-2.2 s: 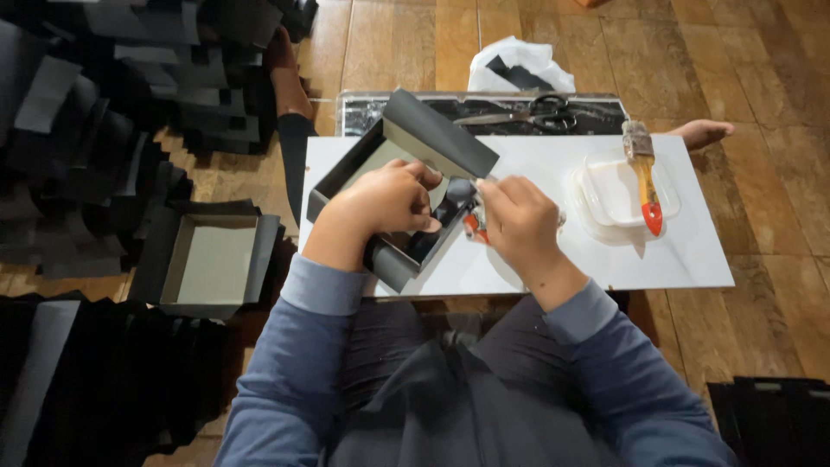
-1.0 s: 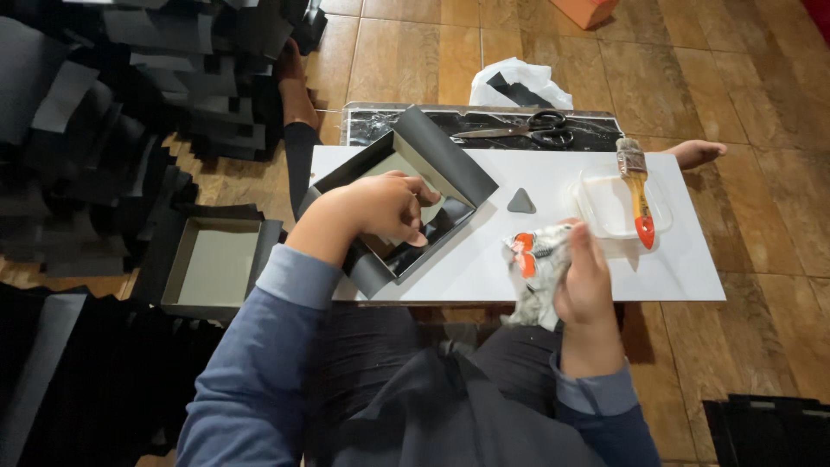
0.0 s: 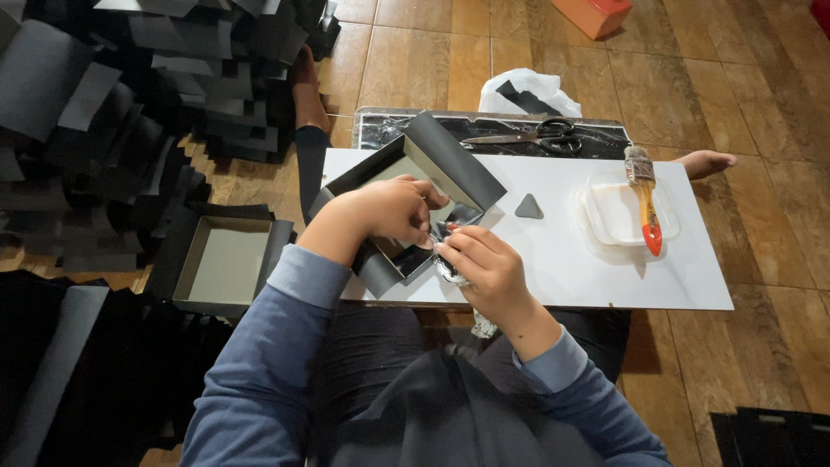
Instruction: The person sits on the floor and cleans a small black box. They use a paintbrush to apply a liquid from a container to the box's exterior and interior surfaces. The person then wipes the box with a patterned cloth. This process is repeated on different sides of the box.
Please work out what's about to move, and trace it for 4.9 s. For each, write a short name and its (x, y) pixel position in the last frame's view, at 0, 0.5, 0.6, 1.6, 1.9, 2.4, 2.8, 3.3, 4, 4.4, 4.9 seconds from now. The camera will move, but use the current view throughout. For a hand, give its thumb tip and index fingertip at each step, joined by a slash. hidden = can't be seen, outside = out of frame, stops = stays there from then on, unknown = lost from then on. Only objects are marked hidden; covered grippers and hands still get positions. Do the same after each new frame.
black cardboard box with paper flaps: (412, 197) (414, 195) (413, 195) (446, 199) (447, 194) (443, 199) (445, 197) (437, 200) (439, 199) (445, 201) (447, 203)
white patterned cloth: (454, 270) (489, 300) (497, 302) (498, 258) (500, 288) (487, 294) (486, 291) (509, 295) (519, 295) (490, 299) (484, 274)
left hand: (428, 255)/(425, 243) (428, 247)/(426, 241) (434, 242)/(429, 236) (360, 212)/(426, 183) (347, 199)/(425, 185) (352, 193)/(425, 180) (355, 199)/(427, 186) (349, 193)/(425, 183) (348, 196)/(422, 187) (353, 201)/(427, 188) (359, 211)/(428, 192)
right hand: (449, 255)/(439, 254) (461, 244)/(443, 256) (461, 244)/(450, 258) (424, 278)/(417, 248) (399, 320)/(410, 263) (378, 327)/(396, 267) (375, 324)/(395, 268) (403, 326)/(430, 256) (415, 297)/(451, 242) (404, 282)/(411, 278) (471, 264)/(471, 252)

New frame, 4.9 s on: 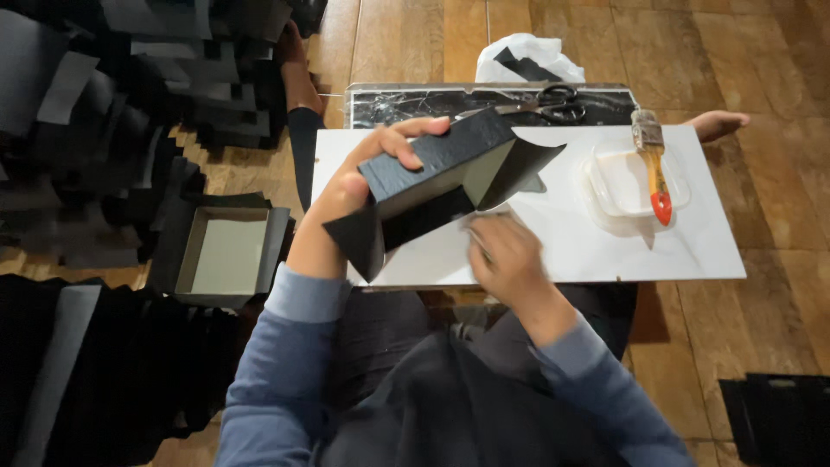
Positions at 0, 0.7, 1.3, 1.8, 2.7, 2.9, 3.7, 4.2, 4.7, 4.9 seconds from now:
black cardboard box with paper flaps: (438, 182) (461, 169) (472, 180) (472, 183) (477, 177) (478, 178) (480, 173) stops
white patterned cloth: (485, 253) (584, 284) hidden hidden (524, 259) (527, 259) (499, 282) (483, 294) (472, 290) (466, 288)
small gray triangular scraper: (532, 183) (487, 261) hidden hidden hidden hidden hidden hidden hidden hidden
left hand: (345, 195)/(419, 171) (404, 242)/(450, 188) (403, 250)/(453, 205) (409, 248)/(460, 208) (419, 233)/(459, 204) (420, 232)/(460, 204) (424, 235)/(462, 203) (425, 231)/(461, 199) (431, 228)/(463, 198) (430, 225)/(462, 196)
right hand: (471, 243)/(471, 231) (484, 297)/(494, 271) (429, 272)/(430, 273) (439, 268)/(431, 266) (442, 248)/(444, 237) (457, 241)/(453, 236) (477, 254)/(481, 256) (477, 228)/(469, 228) (436, 256)/(444, 241) (464, 224)/(469, 218)

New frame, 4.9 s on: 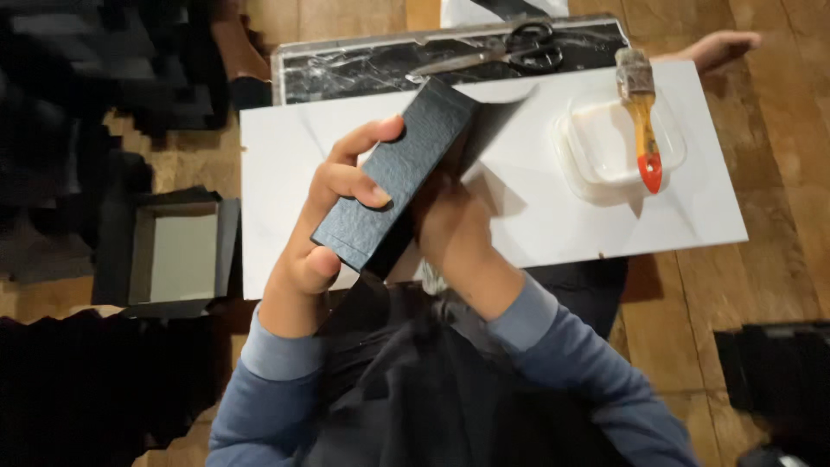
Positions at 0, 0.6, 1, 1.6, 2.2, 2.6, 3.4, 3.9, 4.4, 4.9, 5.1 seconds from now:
black cardboard box with paper flaps: (398, 178) (391, 182) (387, 179) (394, 166) (405, 157) (405, 159) (398, 165) (395, 162) (399, 169) (403, 158) (401, 158)
white patterned cloth: (434, 279) (438, 283) (459, 279) (446, 306) (445, 262) hidden hidden (419, 284) (417, 289) (415, 294) (412, 323)
left hand: (331, 265)/(380, 211) (329, 261)/(381, 208) (321, 261)/(374, 209) (318, 261)/(375, 210) (323, 241)/(379, 205) (315, 246)/(377, 207) (313, 253)/(375, 213) (312, 246)/(374, 208) (316, 259)/(376, 212) (317, 249)/(379, 203) (321, 247)/(376, 205)
right hand: (426, 206)/(432, 198) (431, 196)/(429, 185) (458, 204)/(460, 204) (438, 239)/(436, 241) (434, 161)/(402, 159) (435, 214)/(424, 213) (437, 222)/(430, 223) (439, 225)/(435, 228) (386, 247)/(383, 229) (398, 245)/(398, 233) (381, 282)/(377, 275)

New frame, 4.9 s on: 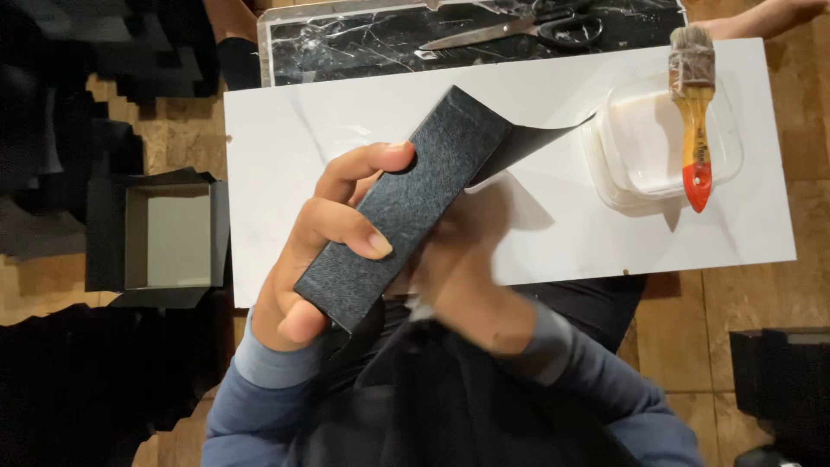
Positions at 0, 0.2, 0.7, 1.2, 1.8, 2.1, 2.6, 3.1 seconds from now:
black cardboard box with paper flaps: (405, 208) (402, 210) (393, 212) (394, 213) (321, 217) (235, 241) (293, 229) (294, 221)
white patterned cloth: (419, 306) (414, 337) (426, 343) (472, 305) (473, 334) (512, 264) (503, 321) (384, 342)
left hand: (295, 331)/(374, 262) (299, 333)/(370, 267) (291, 336)/(368, 263) (295, 330)/(370, 263) (163, 275)/(267, 216) (46, 278)/(50, 238) (108, 210)/(160, 136) (289, 312)/(313, 234)
right hand: (402, 252)/(402, 237) (382, 292)/(378, 283) (419, 285)/(423, 286) (444, 216)/(439, 209) (448, 286)/(446, 280) (502, 208)/(517, 163) (392, 303)/(382, 302) (353, 299)/(363, 289)

